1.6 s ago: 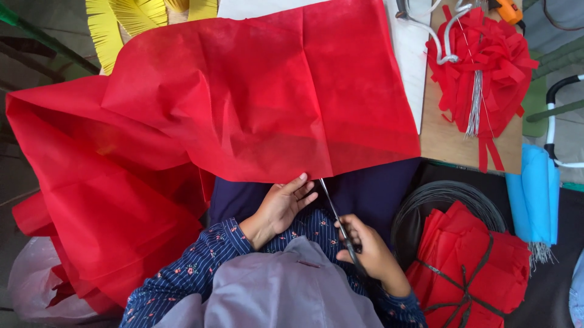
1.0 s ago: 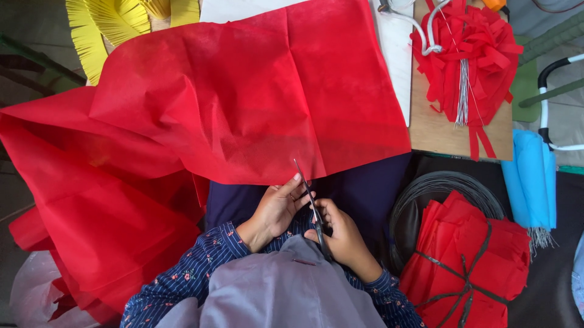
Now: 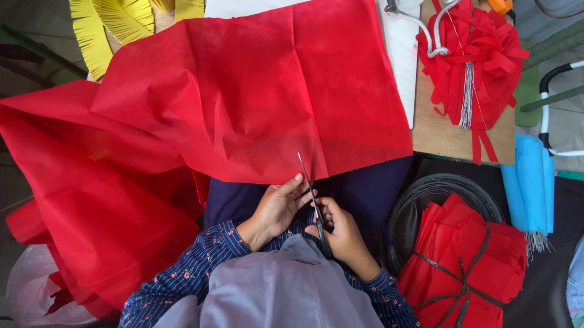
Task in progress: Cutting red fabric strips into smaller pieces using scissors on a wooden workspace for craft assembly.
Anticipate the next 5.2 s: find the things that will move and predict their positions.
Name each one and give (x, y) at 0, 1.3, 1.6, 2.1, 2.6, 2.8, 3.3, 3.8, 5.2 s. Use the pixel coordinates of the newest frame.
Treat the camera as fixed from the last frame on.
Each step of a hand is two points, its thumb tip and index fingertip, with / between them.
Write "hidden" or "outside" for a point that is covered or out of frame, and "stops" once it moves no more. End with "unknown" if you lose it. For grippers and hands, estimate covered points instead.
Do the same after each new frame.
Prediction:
large red fabric sheet: (187, 132) (186, 134) (188, 136) (187, 137) (185, 136) (185, 135) (183, 136) (183, 136) (174, 142)
left hand: (301, 177)/(302, 177) (305, 178)/(305, 178) (307, 179)/(307, 180) (309, 182)/(309, 183) (310, 181)/(310, 182) (310, 181)/(310, 182) (307, 179)/(311, 188) (307, 178)/(312, 187) (308, 185)/(308, 192)

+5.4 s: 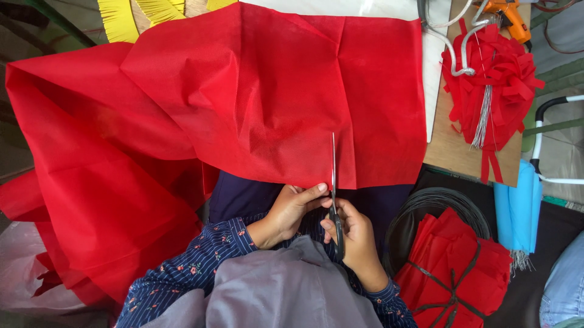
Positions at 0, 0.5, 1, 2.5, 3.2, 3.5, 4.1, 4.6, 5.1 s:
black-handled scissors: (334, 204) (332, 204) (332, 200) (335, 195) (337, 188) (337, 187) (340, 177) (339, 175) (342, 164)
left hand: (326, 185)/(326, 192) (325, 184)/(325, 192) (322, 185)/(324, 191) (328, 197)/(327, 192) (332, 203)/(332, 195) (331, 204)/(329, 194) stops
right hand: (322, 220)/(324, 204) (320, 220)/(322, 207) (321, 216)/(321, 204) (321, 210)/(323, 199) (323, 201)/(324, 193) (323, 200)/(324, 191) (324, 189)/(326, 181) (325, 186)/(326, 178) (325, 174)/(328, 168)

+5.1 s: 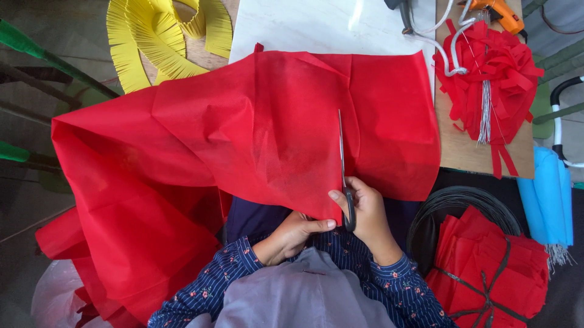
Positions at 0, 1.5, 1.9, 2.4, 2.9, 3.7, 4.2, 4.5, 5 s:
black-handled scissors: (344, 179) (347, 153) (349, 147) (347, 136) (348, 123) (340, 104) (486, 92) (458, 163) (453, 186)
large red fabric sheet: (214, 162) (191, 170) (189, 167) (187, 167) (185, 167) (177, 171) (103, 207) (136, 227) (136, 227)
left hand: (337, 221)/(334, 202) (340, 234)/(336, 217) (339, 229)/(335, 215) (340, 234)/(337, 220) (339, 235)/(337, 217) (328, 236)/(329, 216) outside (201, 187)/(191, 172) (274, 177)/(277, 175)
right hand: (329, 190)/(331, 183) (337, 165)/(338, 168) (336, 159)/(334, 158) (336, 149)/(335, 146) (339, 135)/(340, 136) (330, 115)/(332, 118) (440, 131)/(453, 111) (426, 185)/(439, 166) (427, 206)/(435, 190)

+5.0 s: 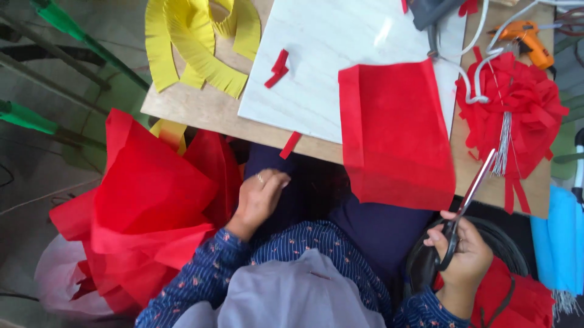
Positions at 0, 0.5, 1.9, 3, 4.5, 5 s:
black-handled scissors: (462, 210) (437, 217) (440, 116) (436, 109) stops
rectangular red fabric piece: (396, 135) (396, 135) (361, 142) (375, 117) (391, 124) (393, 150)
small red fabric scrap: (290, 145) (292, 132) (289, 65) stops
left hand: (282, 177)/(286, 175) (283, 123)/(278, 128) (322, 167)/(334, 147) (303, 159)/(323, 138) (301, 146)/(296, 99) (292, 147)/(301, 116)
right hand: (432, 226)/(442, 212) (411, 229)/(423, 211) (434, 135)/(443, 124) (425, 109)/(426, 110) (466, 139)/(466, 130) (452, 165)/(456, 153)

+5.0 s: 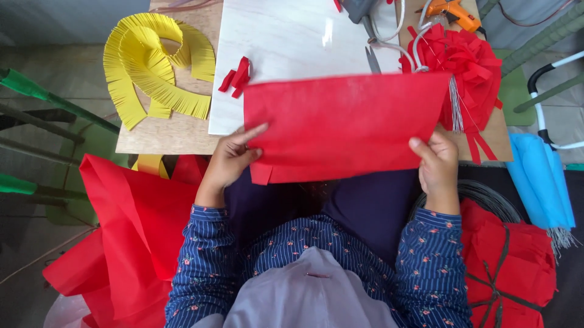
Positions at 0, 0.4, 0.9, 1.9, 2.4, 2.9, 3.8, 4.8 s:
rectangular red fabric piece: (342, 128) (334, 153) (334, 161) (334, 128) (332, 130) (333, 131) (341, 126) (321, 142)
left hand: (263, 152)/(264, 122) (258, 153)/(255, 131) (228, 141)/(234, 156) (261, 139)/(258, 113) (255, 148)/(253, 111) (258, 150)/(258, 121) (253, 135)/(254, 116) (229, 133)/(233, 134)
right hand: (410, 134)/(411, 123) (396, 152)/(405, 136) (431, 145)/(420, 153) (406, 136)/(410, 117) (400, 141)/(406, 115) (408, 146)/(412, 117) (411, 136)/(419, 108) (398, 141)/(396, 128)

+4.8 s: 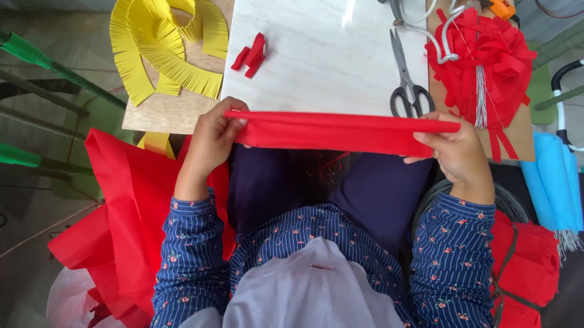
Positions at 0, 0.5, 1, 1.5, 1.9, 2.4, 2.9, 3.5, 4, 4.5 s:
rectangular red fabric piece: (338, 132) (341, 152) (334, 155) (317, 164) (298, 189) (303, 174) (294, 128) (320, 151) (310, 169) (278, 153)
left hand: (242, 117)/(246, 118) (229, 139)/(237, 143) (242, 158)/(240, 153) (242, 192)/(244, 183) (300, 207)/(315, 172) (297, 182)/(329, 183) (272, 150)/(277, 151) (306, 173)/(298, 153) (295, 201)/(312, 184) (275, 184)/(293, 155)
right hand: (418, 135)/(417, 121) (446, 157)/(448, 157) (425, 164)/(428, 154) (379, 147)/(380, 146) (334, 157)/(330, 159) (334, 117)/(328, 115) (365, 120)/(344, 78) (333, 127)/(327, 114) (336, 112)/(332, 102) (411, 102)/(423, 89)

